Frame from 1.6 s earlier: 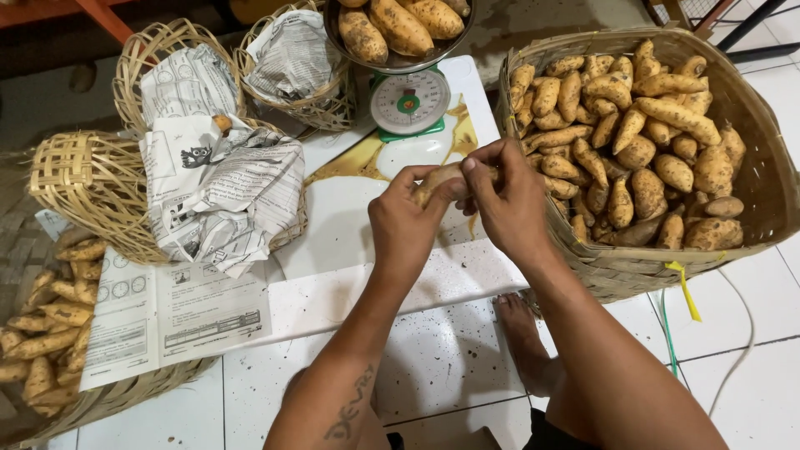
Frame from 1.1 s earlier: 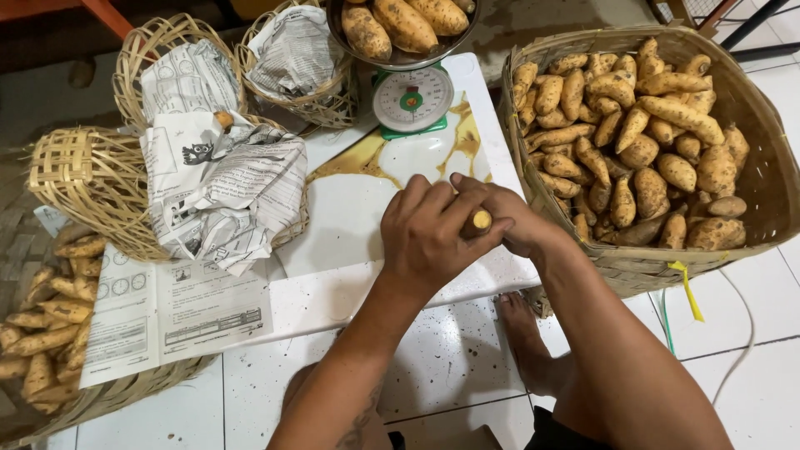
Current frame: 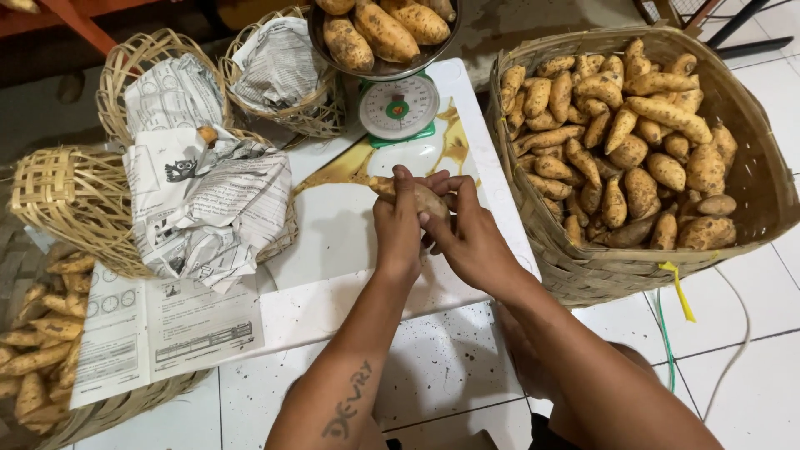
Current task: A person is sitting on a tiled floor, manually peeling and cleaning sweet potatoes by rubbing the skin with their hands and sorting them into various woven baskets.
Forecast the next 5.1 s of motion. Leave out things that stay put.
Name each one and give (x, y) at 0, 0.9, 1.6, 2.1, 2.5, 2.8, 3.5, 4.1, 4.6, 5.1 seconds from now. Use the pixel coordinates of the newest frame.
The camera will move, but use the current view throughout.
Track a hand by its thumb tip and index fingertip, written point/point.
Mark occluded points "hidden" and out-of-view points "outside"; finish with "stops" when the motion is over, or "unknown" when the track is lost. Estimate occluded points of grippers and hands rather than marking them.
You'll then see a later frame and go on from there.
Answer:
long brownish sweet potato: (415, 196) (418, 139) (338, 50) (335, 48) (336, 50) (334, 46) (309, 15) (335, 52) stops
left hand: (398, 161)/(437, 176) (390, 142)/(372, 116) (308, 48)/(302, 31) (306, 48)/(306, 33) (312, 48)/(303, 31) (309, 47)/(302, 26) (290, 24)/(305, 4) (315, 30)/(301, 23) (318, 40)/(298, 24) (316, 38)/(297, 21)
right hand: (425, 215)/(435, 195) (438, 170)/(425, 116) (346, 85)/(343, 31) (339, 87)/(342, 21) (342, 84)/(345, 30) (346, 85)/(345, 30) (331, 59)/outside (347, 86)/(345, 36) (347, 92)/(350, 47) (354, 95)/(353, 44)

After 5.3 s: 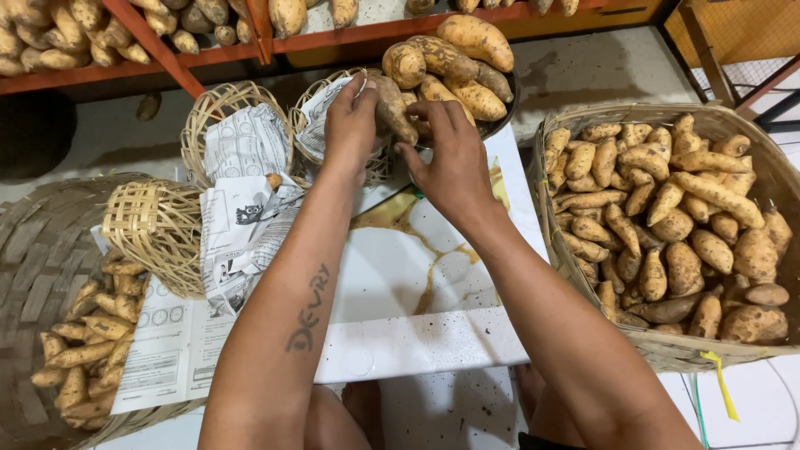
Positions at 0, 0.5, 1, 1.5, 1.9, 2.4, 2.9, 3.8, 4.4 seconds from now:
left hand: (371, 89)/(362, 76) (361, 87)/(342, 71) (637, 233)/(648, 212) (752, 338)/(770, 324) (717, 342)/(741, 331) (605, 213)/(605, 222) (537, 240)/(531, 246) (552, 235)/(547, 244) (555, 232)/(551, 235)
right hand: (406, 152)/(411, 110) (468, 163)/(484, 132) (610, 217)/(618, 206) (650, 224)/(655, 222) (625, 210)/(626, 208) (613, 222)/(618, 210) (575, 242)/(568, 230) (611, 236)/(644, 213) (616, 245)/(633, 231)

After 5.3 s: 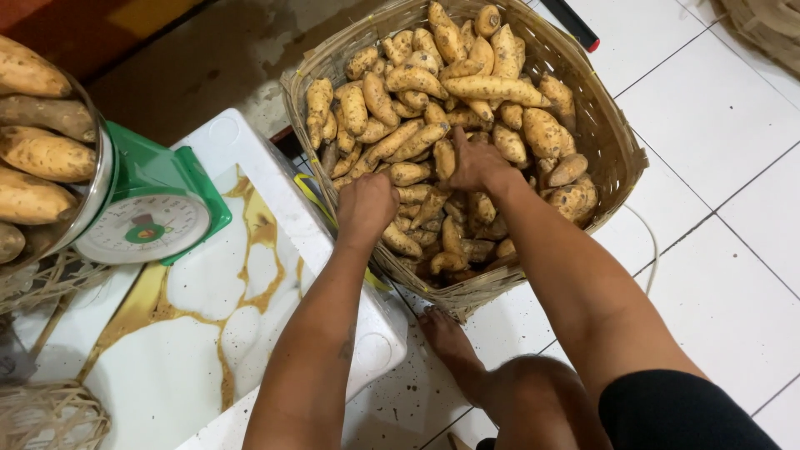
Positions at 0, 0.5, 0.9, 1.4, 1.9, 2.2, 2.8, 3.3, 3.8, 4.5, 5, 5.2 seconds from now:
plump sweet potato with a cut end: hidden (440, 176) (439, 153) (402, 157) (413, 182) (417, 173) (431, 169) (419, 150) (399, 145) (406, 148) (417, 155) (416, 153)
left hand: (391, 191)/(386, 193) (389, 193)/(385, 192) (398, 176)/(401, 173) (378, 159)/(384, 118) (387, 176)/(388, 136) (360, 149)/(408, 139) (391, 153)/(390, 138) (463, 168)/(395, 141) (422, 156)/(376, 124) (400, 152)/(390, 126) (425, 169)/(392, 126) (426, 167)/(396, 123)
right hand: (435, 194)/(457, 147) (424, 199)/(447, 164) (429, 186)/(445, 137) (395, 177)/(391, 104) (442, 150)/(409, 127) (447, 131)/(424, 119) (464, 118)/(439, 100) (457, 125)/(440, 127) (439, 128)/(436, 130) (449, 132)/(436, 115) (468, 125)/(458, 123) (494, 110)/(468, 117)

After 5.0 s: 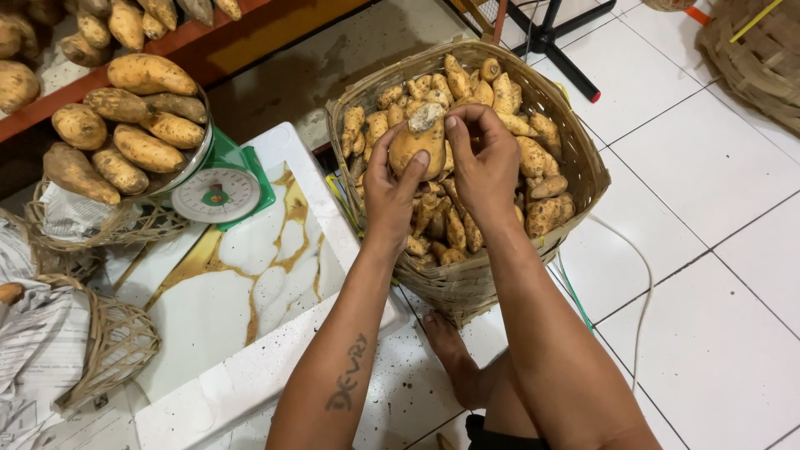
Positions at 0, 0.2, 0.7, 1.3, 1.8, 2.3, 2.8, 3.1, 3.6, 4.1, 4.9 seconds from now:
plump sweet potato with a cut end: (418, 143) (418, 142) (397, 142) (373, 161) (352, 168) (345, 173) (336, 175) (340, 174) (347, 169) (359, 171) (297, 190)
left hand: (423, 151)/(402, 125) (423, 149)/(405, 122) (410, 150)/(365, 120) (391, 178)/(349, 125) (371, 187)/(332, 138) (370, 189)/(325, 148) (352, 193)/(310, 141) (352, 191)/(316, 138) (364, 186)/(329, 130) (374, 196)/(345, 133) (322, 194)/(281, 166)
right hand: (454, 120)/(447, 119) (473, 112)/(456, 116) (425, 133)/(422, 96) (410, 141)/(407, 143) (390, 159)/(385, 153) (406, 148)/(392, 156) (378, 166)/(371, 160) (384, 163)/(379, 168) (392, 166)/(382, 159) (404, 163)/(399, 169) (322, 192)/(317, 180)

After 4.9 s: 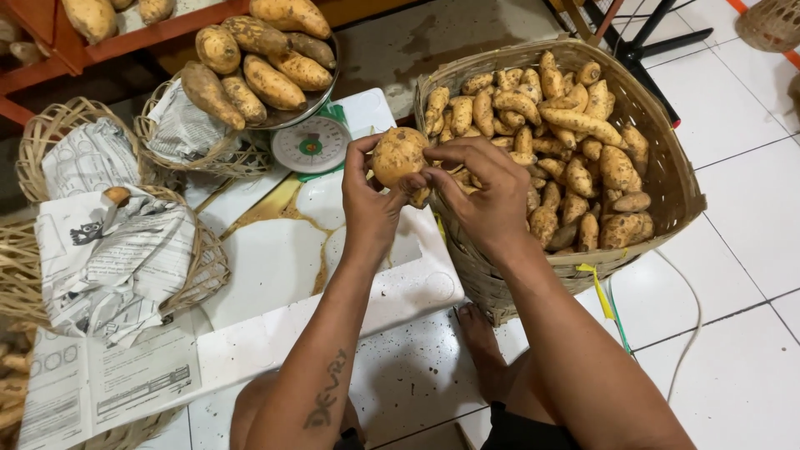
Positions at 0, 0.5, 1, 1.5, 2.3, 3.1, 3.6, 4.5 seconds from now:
plump sweet potato with a cut end: (401, 159) (398, 185) (435, 213) (438, 224) (412, 228) (418, 225) (423, 229) (433, 241)
left hand: (425, 167)/(385, 135) (430, 205)/(386, 153) (467, 237)/(431, 178) (468, 249)/(431, 191) (431, 258)/(412, 205) (428, 228)/(412, 190) (386, 222)/(413, 202) (426, 224)/(429, 213)
right hand: (424, 165)/(426, 152) (467, 147)/(454, 152) (457, 199)/(448, 179) (499, 194)/(493, 193) (449, 217)/(445, 215) (490, 189)/(491, 182) (420, 220)/(409, 195) (467, 179)/(438, 213)

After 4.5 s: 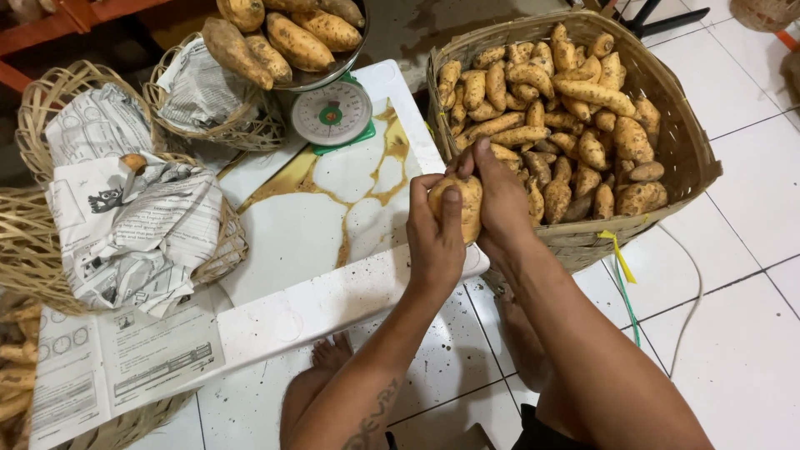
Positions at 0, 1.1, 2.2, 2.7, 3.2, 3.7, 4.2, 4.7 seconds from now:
plump sweet potato with a cut end: (458, 206) (443, 206) (409, 190) (416, 194) (410, 189) (415, 187) (419, 192) (427, 201)
left hand: (452, 188)/(451, 181) (418, 187)/(433, 180) (396, 181)/(391, 152) (397, 182)/(395, 155) (401, 184)/(389, 154) (406, 183)/(392, 151) (390, 175)/(398, 160) (402, 181)/(423, 176)
right hand: (492, 144)/(463, 179) (463, 175)/(436, 171) (436, 192)/(436, 191) (467, 183)/(454, 190) (438, 195)/(441, 192) (458, 198)/(448, 213) (426, 200)/(434, 158) (416, 210)/(423, 157)

